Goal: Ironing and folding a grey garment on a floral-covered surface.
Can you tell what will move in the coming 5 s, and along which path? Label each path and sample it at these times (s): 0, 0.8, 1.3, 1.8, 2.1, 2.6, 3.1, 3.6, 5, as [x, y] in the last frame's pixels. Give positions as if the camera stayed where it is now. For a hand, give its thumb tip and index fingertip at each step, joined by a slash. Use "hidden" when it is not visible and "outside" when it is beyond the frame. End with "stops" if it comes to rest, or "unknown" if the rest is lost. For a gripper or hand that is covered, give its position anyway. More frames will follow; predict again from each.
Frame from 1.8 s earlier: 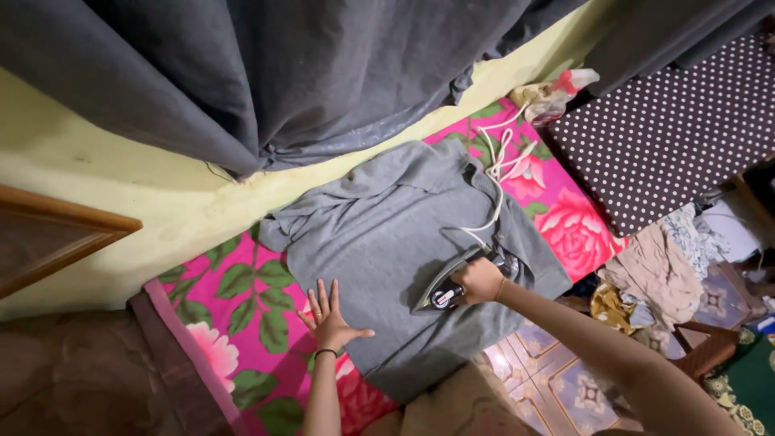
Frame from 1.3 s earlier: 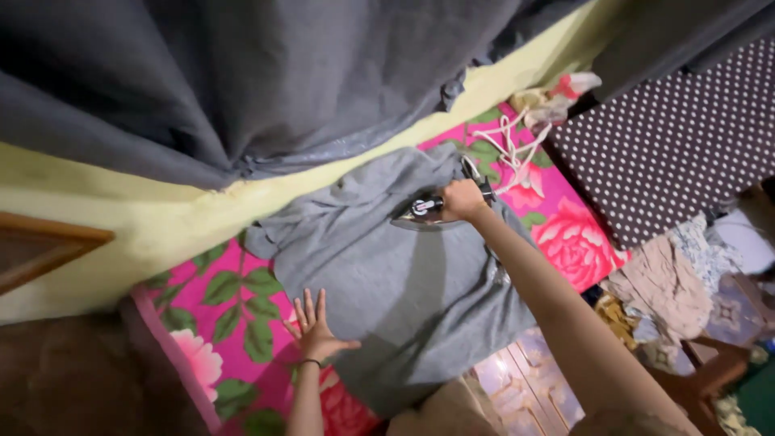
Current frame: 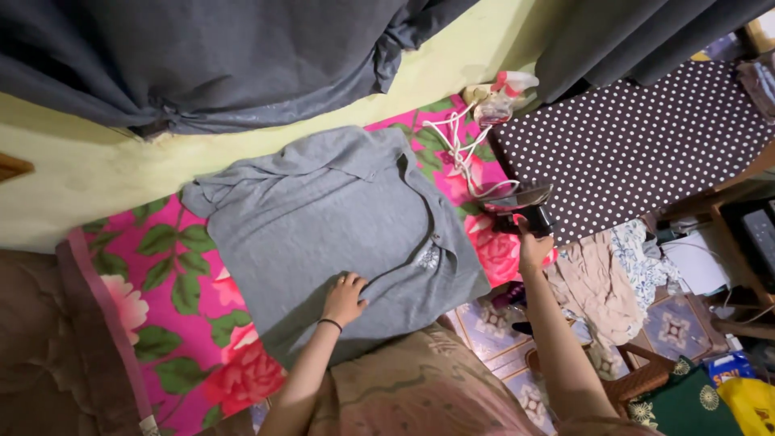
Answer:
grey buttoned cardigan: [339, 240] [329, 244] [328, 239] [323, 246] [330, 249] [328, 247] [331, 246] [331, 243] [328, 240]
black corded clothes iron: [518, 210] [509, 223] stops
left hand: [367, 301]/[367, 282] [443, 305]/[427, 279] [326, 298]/[327, 301] [220, 300]/[221, 297] [230, 298]/[228, 299] [223, 300]/[225, 297] [224, 278]/[212, 273] [272, 353]/[268, 356] [294, 245]/[283, 232]
right hand: [520, 218]/[525, 215] [443, 242]/[443, 251] [452, 216]/[450, 227] [410, 202]/[410, 197] [409, 220]/[400, 213] [420, 232]/[416, 232] [430, 187]/[435, 181] [410, 304]/[411, 283] [418, 185]/[424, 171]

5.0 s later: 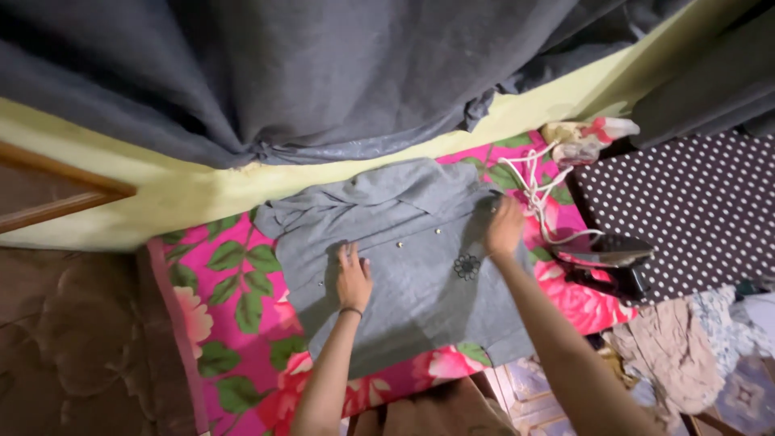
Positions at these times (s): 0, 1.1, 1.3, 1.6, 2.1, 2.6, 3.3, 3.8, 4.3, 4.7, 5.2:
grey buttoned cardigan: [397, 260] [408, 279] stops
black corded clothes iron: [605, 269] [478, 309] [497, 291] [508, 279] [509, 258] [507, 250] [488, 303] [436, 281] [381, 300] [378, 354] [386, 344]
left hand: [365, 263]/[355, 248] [375, 334]/[334, 278] [378, 335]/[336, 279] [377, 335]/[335, 279] [377, 336]/[335, 279] [377, 335]/[334, 278] [376, 336]/[333, 280] [332, 300]/[327, 283] [284, 311]/[290, 285] [267, 317]/[274, 291] [267, 306]/[273, 281]
right hand: [494, 212]/[501, 199] [456, 314]/[484, 304] [477, 294]/[502, 287] [487, 269]/[512, 269] [485, 246]/[512, 253] [482, 239]/[504, 241] [466, 314]/[487, 300] [419, 292]/[439, 274] [367, 307]/[386, 290] [381, 363]/[378, 347] [381, 360]/[387, 341]

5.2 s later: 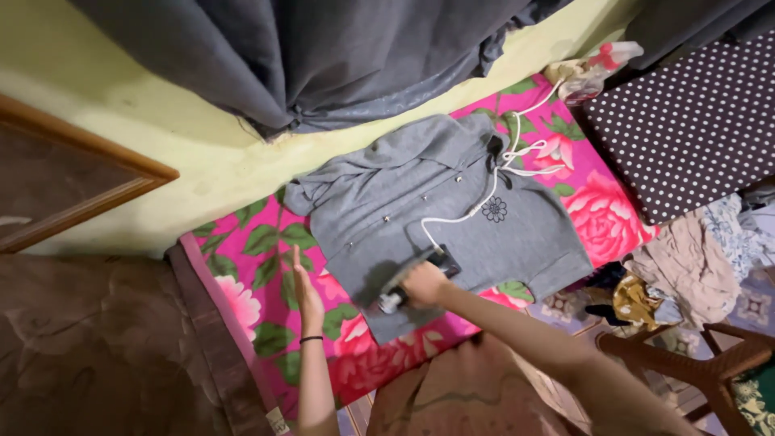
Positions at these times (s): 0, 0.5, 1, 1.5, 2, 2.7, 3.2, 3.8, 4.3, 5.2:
grey buttoned cardigan: [434, 220] [434, 220] [434, 220] [437, 218] [418, 214] [437, 275] [434, 257] [425, 278] [430, 272] [416, 260]
black corded clothes iron: [414, 281] [495, 239] [630, 152] [621, 167] [607, 176] stops
left hand: [294, 266]/[294, 246] [405, 300]/[374, 252] [393, 304]/[369, 251] [364, 285]/[323, 284] [342, 286]/[338, 298] [343, 361]/[339, 368] [355, 356]/[350, 367] [314, 258]/[279, 254] [303, 245]/[299, 227] [364, 249]/[352, 236]
right hand: [408, 306]/[410, 288] [468, 265]/[480, 246] [594, 179]/[608, 179] [594, 182]/[599, 182] [536, 213]/[546, 219] [565, 287]/[567, 294] [546, 284]/[550, 288] [448, 185]/[452, 180] [422, 212]/[422, 206] [385, 244]/[381, 229]

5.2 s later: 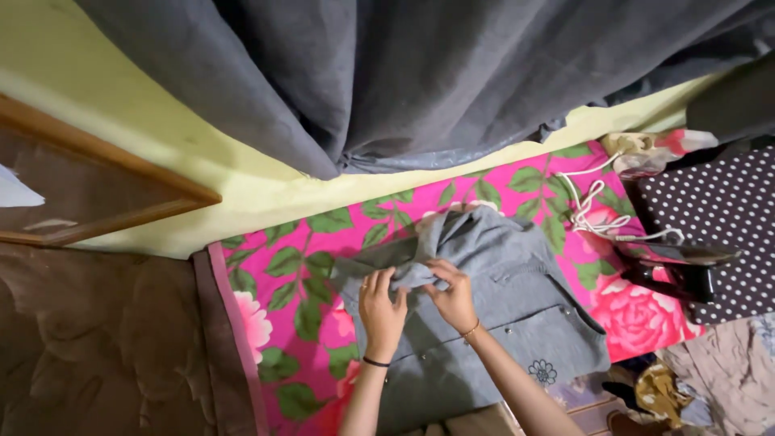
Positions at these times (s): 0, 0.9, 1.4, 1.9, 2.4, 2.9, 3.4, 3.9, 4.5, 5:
grey buttoned cardigan: [466, 321] [466, 318] [467, 314] [466, 314] [455, 313] [449, 310] [460, 310] [452, 311] [454, 312] [471, 303]
left hand: [406, 289]/[397, 274] [412, 298]/[406, 281] [395, 286]/[386, 282] [365, 273]/[354, 245] [316, 198]/[310, 194] [340, 266]/[326, 265] [413, 287]/[408, 270] [413, 275]/[394, 242] [415, 275]/[396, 241] [484, 194]/[492, 191]
right hand: [426, 286]/[425, 270] [430, 285]/[428, 267] [431, 293]/[422, 277] [467, 246]/[476, 254] [498, 268]/[502, 284] [516, 241]/[511, 243] [488, 269]/[498, 253] [546, 234]/[536, 233] [537, 262]/[541, 264] [538, 291]/[534, 291]

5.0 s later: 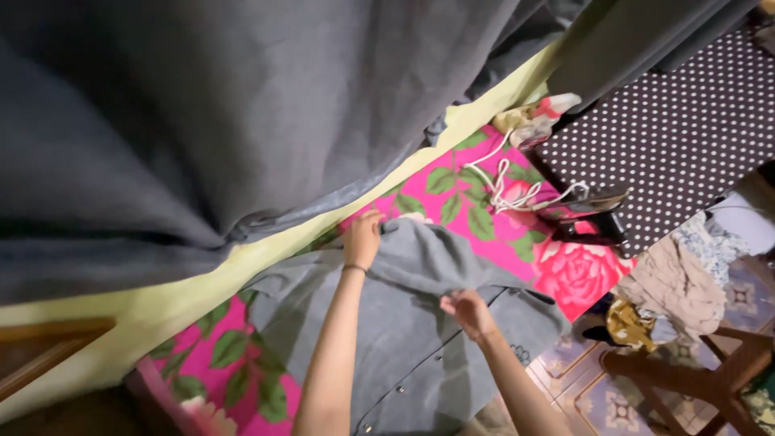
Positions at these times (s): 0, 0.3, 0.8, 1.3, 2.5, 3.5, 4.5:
grey buttoned cardigan: [406, 327] [396, 329] [400, 317] [398, 340] [391, 355] [385, 338] [385, 338]
black corded clothes iron: [586, 214] [586, 214] [586, 214] [586, 214] [362, 304] [333, 365] [446, 284]
left hand: [376, 222]/[382, 216] [377, 247]/[381, 236] [398, 216]/[397, 191] [409, 279]/[413, 269] [256, 337]/[246, 341] [232, 346]/[220, 334] [305, 350]/[265, 326]
right hand: [460, 292]/[457, 294] [455, 303]/[457, 300] [472, 273]/[469, 263] [556, 277]/[580, 262] [350, 321]/[366, 296] [334, 391]/[336, 369] [431, 268]/[457, 275]

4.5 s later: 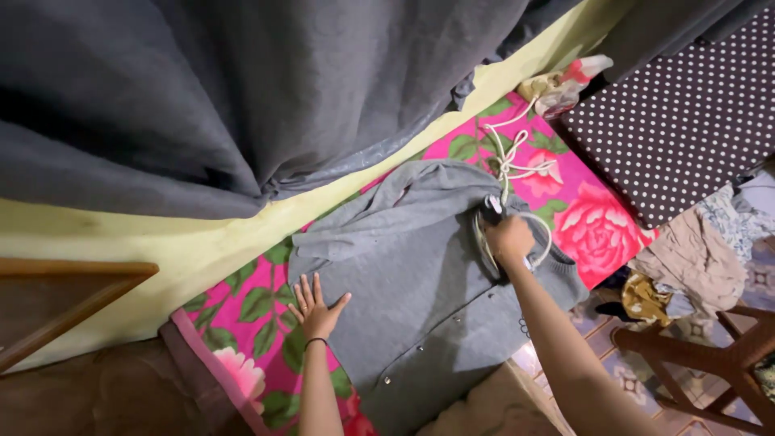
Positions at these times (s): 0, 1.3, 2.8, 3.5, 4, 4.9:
grey buttoned cardigan: [424, 291] [424, 291] [423, 284] [427, 283] [425, 280] [423, 273]
black corded clothes iron: [496, 236] [606, 209] [594, 197] stops
left hand: [351, 295]/[313, 272] [358, 268]/[360, 251] [336, 362]/[331, 338] [316, 290]/[291, 293] [300, 273]/[293, 276] [367, 284]/[319, 264]
right hand: [479, 223]/[503, 231] [603, 226]/[608, 217] [516, 224]/[511, 221] [424, 222]/[406, 213] [410, 190]/[406, 188] [451, 181]/[452, 161]

